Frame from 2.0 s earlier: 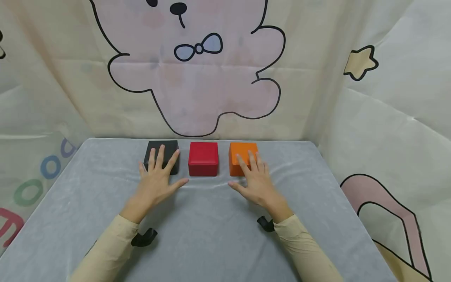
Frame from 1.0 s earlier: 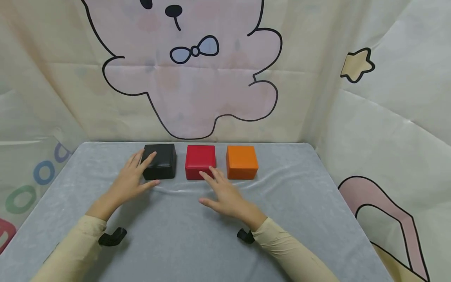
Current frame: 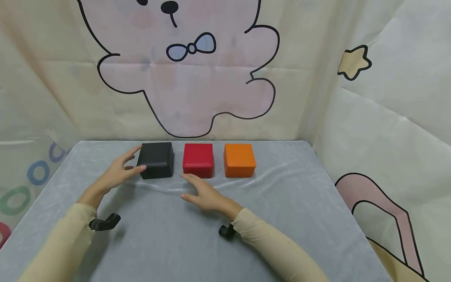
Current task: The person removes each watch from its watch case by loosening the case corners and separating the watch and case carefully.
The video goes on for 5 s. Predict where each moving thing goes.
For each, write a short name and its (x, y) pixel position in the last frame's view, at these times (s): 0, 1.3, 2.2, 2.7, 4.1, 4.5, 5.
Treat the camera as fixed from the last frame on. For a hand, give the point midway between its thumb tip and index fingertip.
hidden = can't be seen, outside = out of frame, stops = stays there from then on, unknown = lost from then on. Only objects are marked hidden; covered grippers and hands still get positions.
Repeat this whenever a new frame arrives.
left hand: (144, 155) (146, 152) (152, 155) (152, 154) (151, 150) (151, 149) (151, 146)
right hand: (182, 186) (165, 169) (170, 167) stops

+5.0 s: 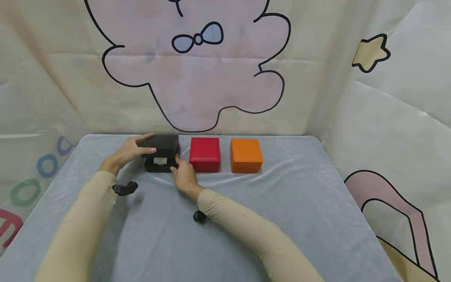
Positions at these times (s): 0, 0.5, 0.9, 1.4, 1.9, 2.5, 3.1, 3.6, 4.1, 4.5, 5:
left hand: (157, 141) (157, 137) (158, 134) (153, 127) (150, 122) (148, 128) (145, 140) (147, 149) (155, 152) (158, 155) (161, 154)

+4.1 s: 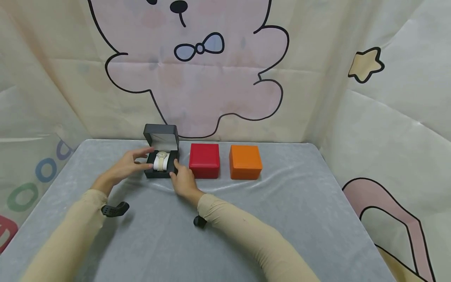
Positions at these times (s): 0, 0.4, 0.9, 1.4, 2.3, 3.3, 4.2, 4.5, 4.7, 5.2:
white watch cushion: (161, 161) (161, 161) (161, 161) (162, 161) (162, 162) (161, 160) (157, 158) (154, 158) (153, 158) (149, 161)
cream strap wristwatch: (161, 158) (161, 158) (162, 159) (162, 159) (162, 159) (160, 157) (155, 156) (152, 157) (151, 156) (147, 159)

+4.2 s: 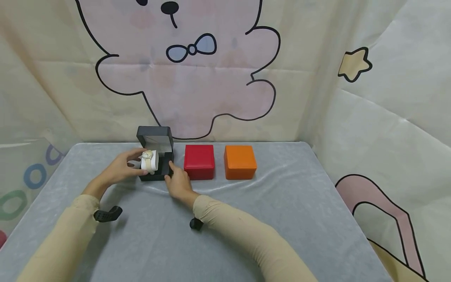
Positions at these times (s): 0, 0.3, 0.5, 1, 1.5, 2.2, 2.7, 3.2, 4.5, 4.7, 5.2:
white watch cushion: (150, 161) (148, 161) (147, 160) (142, 163) (146, 167) (154, 173) (162, 176) (178, 179) (197, 182) (198, 183) (198, 187)
cream strap wristwatch: (149, 158) (145, 159) (144, 158) (140, 161) (144, 165) (152, 171) (160, 174) (177, 177) (196, 180) (197, 181) (198, 184)
left hand: (149, 161) (146, 160) (146, 160) (142, 163) (144, 167) (153, 174) (162, 177) (178, 180) (197, 184) (197, 185) (198, 188)
right hand: (169, 168) (169, 169) (169, 170) (168, 173) (172, 177) (184, 175) (188, 172) (198, 169) (199, 182) (198, 185) (196, 188)

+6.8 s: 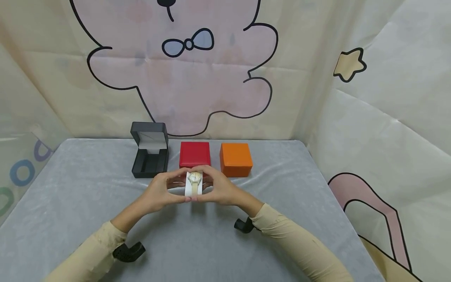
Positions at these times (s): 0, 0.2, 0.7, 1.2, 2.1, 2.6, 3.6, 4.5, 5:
cream strap wristwatch: (195, 182) (196, 182) (197, 183) (197, 181) (198, 185) (199, 182) (200, 183) (204, 178) (206, 177)
right hand: (192, 186) (195, 186) (192, 188) (195, 182) (195, 191) (195, 186) (195, 187) (199, 181) (205, 173)

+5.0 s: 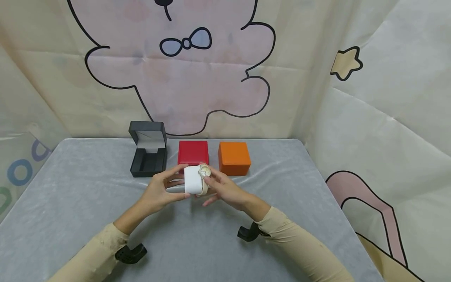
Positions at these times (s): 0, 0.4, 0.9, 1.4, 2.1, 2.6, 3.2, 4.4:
white watch cushion: (194, 180) (196, 183) (190, 179) (186, 177) (180, 174) (170, 171) (161, 168) (147, 158)
cream strap wristwatch: (204, 175) (206, 180) (211, 182) (215, 179) (216, 176) (210, 180) (202, 185) (183, 199)
left hand: (191, 182) (194, 184) (189, 180) (184, 179) (178, 175) (168, 171) (160, 169) (146, 157)
right hand: (203, 172) (205, 171) (210, 171) (215, 172) (222, 179) (212, 177) (203, 181) (184, 193)

